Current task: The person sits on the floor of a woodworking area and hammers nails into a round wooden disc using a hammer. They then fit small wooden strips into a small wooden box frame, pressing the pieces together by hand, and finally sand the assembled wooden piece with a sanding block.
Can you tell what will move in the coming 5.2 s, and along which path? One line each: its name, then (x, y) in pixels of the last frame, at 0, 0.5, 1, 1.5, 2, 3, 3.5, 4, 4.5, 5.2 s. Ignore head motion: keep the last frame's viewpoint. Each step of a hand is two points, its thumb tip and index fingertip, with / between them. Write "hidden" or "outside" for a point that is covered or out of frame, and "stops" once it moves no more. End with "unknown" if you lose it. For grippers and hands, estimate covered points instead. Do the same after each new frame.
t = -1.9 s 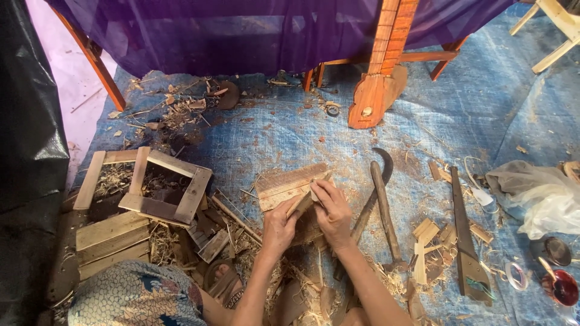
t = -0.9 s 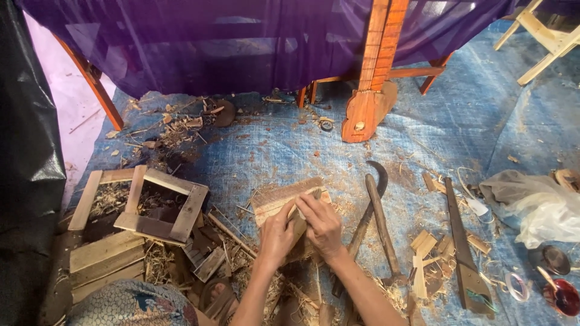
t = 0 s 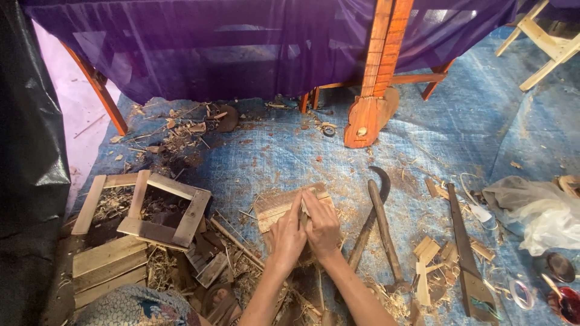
folded brown sandpaper: (304, 207) (313, 208) (315, 208) (308, 207) (305, 204) (319, 203) (325, 203) (346, 205) (325, 204) (315, 200)
right hand: (310, 205)/(304, 193) (326, 214)/(314, 197) (325, 213)/(314, 198) (314, 204)/(305, 191) (305, 210)/(304, 199) (309, 211)/(305, 202) (327, 205)/(328, 202) (338, 205)/(341, 210) (322, 210)/(319, 202) (317, 208)/(312, 200)

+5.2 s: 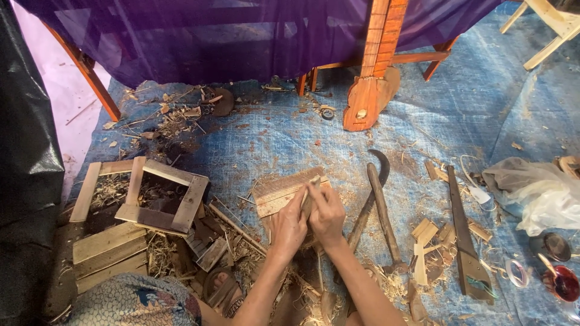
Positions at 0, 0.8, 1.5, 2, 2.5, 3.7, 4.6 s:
round wooden disc: (307, 204) (304, 207) (304, 213) (301, 210) (305, 212) (305, 219) (303, 220)

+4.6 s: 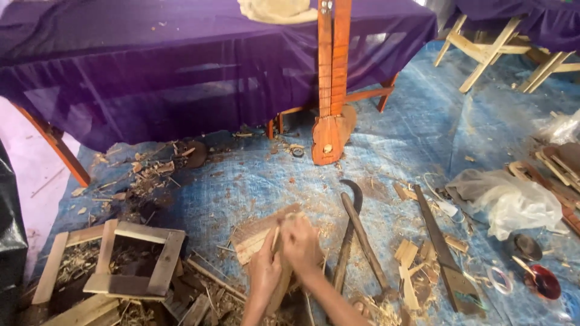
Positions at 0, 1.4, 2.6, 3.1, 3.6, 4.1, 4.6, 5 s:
round wooden disc: (283, 255) (283, 243) (286, 240) (279, 241) stops
right hand: (285, 226)/(284, 226) (295, 234)/(285, 222) (297, 229)/(289, 214) (294, 240)/(283, 222) (290, 233)/(281, 220) (293, 233)/(284, 217) (294, 229)/(287, 217) (291, 230)/(282, 218)

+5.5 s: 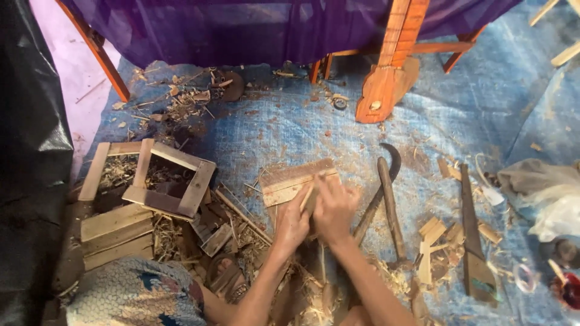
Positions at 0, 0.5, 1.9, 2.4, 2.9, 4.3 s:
right hand: (323, 194)/(317, 176) (325, 185)/(318, 170) (329, 198)/(318, 184) (333, 191)/(329, 170) (323, 196)/(317, 181) (327, 186)/(320, 168)

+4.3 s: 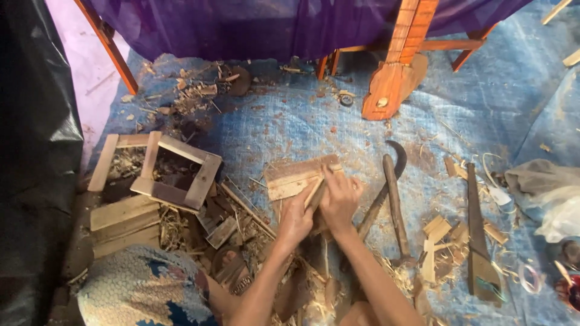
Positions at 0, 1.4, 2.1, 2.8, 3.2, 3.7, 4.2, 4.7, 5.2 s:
folded brown sandpaper: (326, 169) (315, 177) (323, 170) (325, 170) (327, 171) (323, 171) (322, 174) (326, 171) (316, 177)
left hand: (307, 200)/(316, 168) (304, 207)/(309, 179) (304, 207)/(310, 178) (307, 208)/(313, 179) (306, 207)/(312, 179) (306, 205)/(310, 179) (306, 205)/(311, 177) (305, 208)/(313, 180) (303, 204)/(308, 177)
right hand: (331, 183)/(325, 164) (324, 196)/(314, 175) (329, 184)/(323, 167) (330, 180)/(323, 168) (330, 181)/(322, 168) (329, 187)/(319, 169) (327, 187)/(319, 171) (331, 185)/(325, 170) (321, 191)/(314, 177)

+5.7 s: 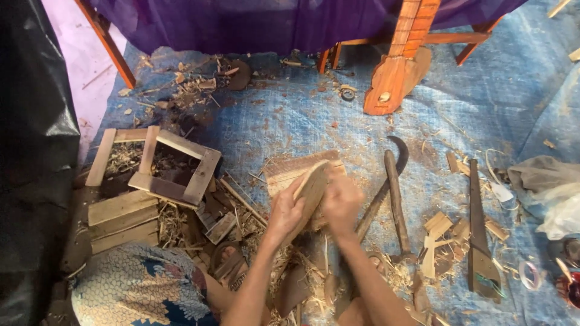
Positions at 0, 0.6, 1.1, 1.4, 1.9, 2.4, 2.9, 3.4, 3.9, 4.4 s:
round wooden disc: (307, 198) (305, 198) (310, 192) (314, 197) (316, 191) (321, 188) (321, 193) (318, 194) (314, 196) (318, 193)
folded brown sandpaper: (334, 174) (355, 178) (351, 180) (349, 179) (351, 183) (350, 180) (334, 181) (326, 182) (324, 182) (334, 172)
left hand: (302, 200)/(305, 170) (287, 190)/(301, 171) (292, 190)/(295, 164) (302, 197)/(301, 175) (305, 196)/(305, 178) (310, 201)/(317, 172) (311, 205)/(318, 177) (310, 201)/(316, 174) (310, 204)/(316, 176) (310, 199)/(317, 171)
right hand: (335, 182)/(326, 180) (351, 179)/(353, 178) (347, 181)/(351, 171) (346, 180)/(350, 175) (348, 180)/(352, 176) (343, 182)/(346, 174) (340, 189)/(335, 173) (339, 187)/(327, 170) (334, 187)/(321, 173) (338, 179)/(332, 163)

